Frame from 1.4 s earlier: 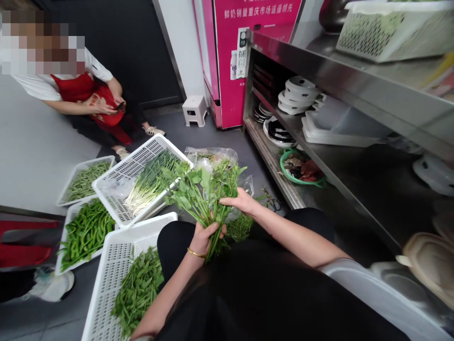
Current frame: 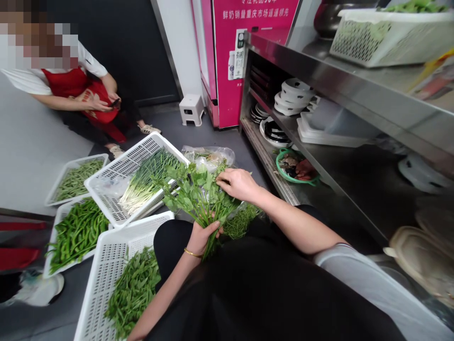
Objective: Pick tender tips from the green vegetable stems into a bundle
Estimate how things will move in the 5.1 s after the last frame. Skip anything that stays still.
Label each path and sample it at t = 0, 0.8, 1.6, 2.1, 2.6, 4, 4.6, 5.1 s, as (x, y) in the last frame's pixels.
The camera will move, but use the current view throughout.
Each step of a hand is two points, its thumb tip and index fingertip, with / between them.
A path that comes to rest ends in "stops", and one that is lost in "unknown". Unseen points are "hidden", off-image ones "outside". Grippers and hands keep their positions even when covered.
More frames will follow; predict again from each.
bunch of long leafy green stems: (203, 203) (205, 200) (199, 204) (213, 197) (209, 202) (213, 208) (207, 207) (208, 210)
left hand: (220, 222)/(215, 219) (221, 219)/(213, 215) (205, 222)/(202, 222) (213, 216)/(210, 214) (213, 222)/(208, 220) (216, 232)/(211, 229) (205, 225)/(203, 224) (211, 234)/(206, 233)
right hand: (219, 182)/(218, 182) (231, 178)/(231, 176) (257, 190)/(261, 192) (283, 165)/(279, 167) (243, 181)/(239, 183) (249, 184)/(240, 180) (246, 186)/(245, 190) (236, 187)/(232, 185)

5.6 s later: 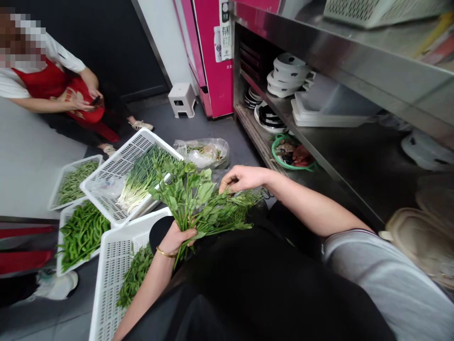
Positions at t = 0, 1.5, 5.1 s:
bunch of long leafy green stems: (193, 207) (189, 206) (69, 238)
left hand: (197, 232)/(193, 229) (190, 232)/(189, 227) (137, 240)/(166, 240)
right hand: (230, 193)/(220, 195) (232, 153)/(233, 167) (163, 184)/(166, 182)

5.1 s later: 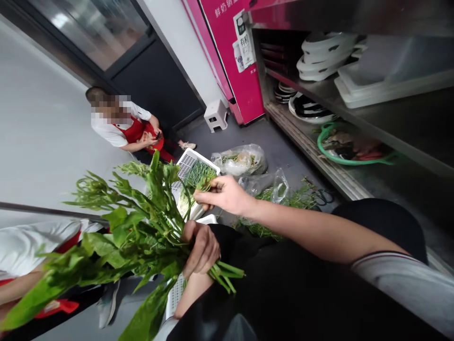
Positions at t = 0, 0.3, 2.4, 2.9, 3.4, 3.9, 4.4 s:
bunch of long leafy green stems: (145, 237) (158, 222) (189, 215) (211, 204) (215, 199) (202, 210) (199, 218)
left hand: (184, 242)/(206, 244) (172, 232)/(187, 217) (209, 219)/(211, 218) (228, 215)/(229, 210) (238, 217)/(237, 212) (221, 224)/(223, 218) (220, 226)/(218, 226)
right hand: (191, 200)/(196, 197) (226, 168)/(231, 170) (180, 236)/(186, 236) (231, 192)/(239, 195) (252, 202)/(252, 202) (232, 218)/(235, 215) (160, 236)/(170, 228)

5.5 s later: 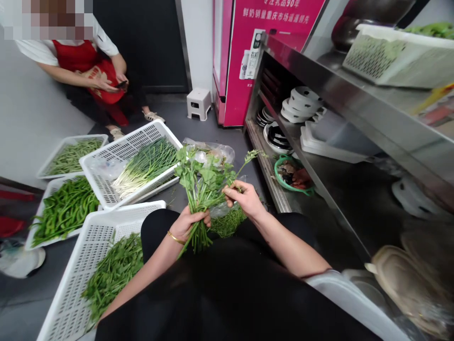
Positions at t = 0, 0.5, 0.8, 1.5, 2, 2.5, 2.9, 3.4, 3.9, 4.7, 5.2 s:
bunch of long leafy green stems: (200, 189) (179, 185) (184, 187) (204, 188) (207, 185) (196, 191) (176, 187) (191, 190) (186, 190) (200, 191) (205, 188)
small bundle of tender green tips: hidden hidden hidden hidden hidden hidden hidden hidden hidden (262, 198) (247, 201)
left hand: (206, 215)/(206, 211) (197, 211)/(191, 213) (199, 212)/(193, 214) (212, 211)/(207, 210) (206, 209)/(211, 209) (209, 213)/(208, 207) (198, 207)/(196, 204) (204, 214)/(204, 209) (200, 213)/(201, 209) (213, 216)/(212, 212) (210, 208)/(216, 206)
right hand: (224, 191)/(228, 195) (248, 193)/(243, 191) (243, 190)/(240, 187) (261, 189)/(262, 194) (215, 185)/(217, 194) (217, 198)/(220, 201) (228, 197)/(227, 195) (242, 193)/(242, 188) (244, 196)/(246, 201) (257, 181)/(253, 191) (240, 197)/(237, 195)

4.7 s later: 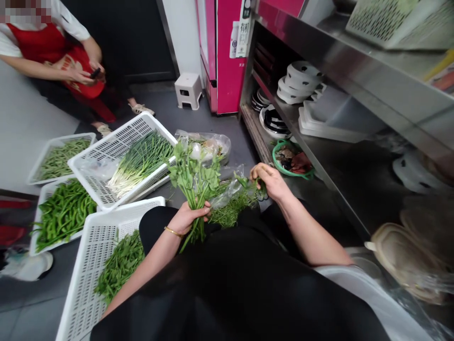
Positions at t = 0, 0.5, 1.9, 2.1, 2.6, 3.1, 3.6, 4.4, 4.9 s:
bunch of long leafy green stems: (194, 186) (199, 182) (182, 181) (181, 180) (181, 182) (198, 183) (211, 181) (204, 186) (196, 184)
small bundle of tender green tips: (260, 188) (244, 192) (263, 180) (271, 174) (248, 195) (227, 207) hidden hidden hidden
left hand: (210, 210)/(209, 206) (206, 202)/(212, 199) (193, 207)/(197, 202) (191, 206)/(195, 203) (194, 208)/(196, 204) (208, 209)/(208, 206) (219, 208)/(221, 205) (213, 211)/(214, 206) (213, 210)/(209, 209)
right hand: (253, 171)/(250, 181) (237, 189)/(234, 186) (252, 176)/(247, 172) (254, 172)/(249, 169) (244, 172)/(242, 181) (217, 203)/(219, 206) (237, 188)/(231, 185) (235, 196)/(231, 195) (238, 197)/(232, 194)

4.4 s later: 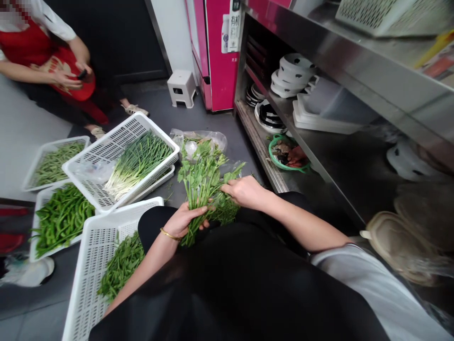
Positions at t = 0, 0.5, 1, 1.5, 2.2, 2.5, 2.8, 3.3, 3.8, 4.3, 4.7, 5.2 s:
bunch of long leafy green stems: (199, 185) (191, 183) (201, 183) (189, 181) (182, 181) (190, 179) (183, 185) (189, 184) (177, 185) (194, 184) stops
small bundle of tender green tips: hidden hidden (226, 189) (240, 210) (261, 205) (257, 206) (252, 208) (244, 210) (248, 207) (243, 196) (224, 202) (256, 207)
left hand: (209, 209)/(210, 204) (209, 208)/(205, 207) (210, 213)/(206, 210) (203, 204)/(200, 204) (195, 202)/(197, 195) (199, 203)/(201, 200) (197, 207)/(196, 202) (200, 213)/(199, 204) (196, 197)/(194, 198) (204, 212)/(203, 206) (206, 211)/(204, 206) (202, 213)/(205, 208)
right hand: (231, 194)/(227, 192) (233, 194)/(228, 191) (222, 193)/(223, 191) (224, 206)/(227, 207) (245, 196)/(246, 196) (225, 190)/(219, 189) (234, 195)/(231, 195) (225, 199)/(228, 203) (233, 189)/(235, 195) (239, 172)/(239, 179) (224, 198)/(222, 194) (243, 182)/(242, 187)

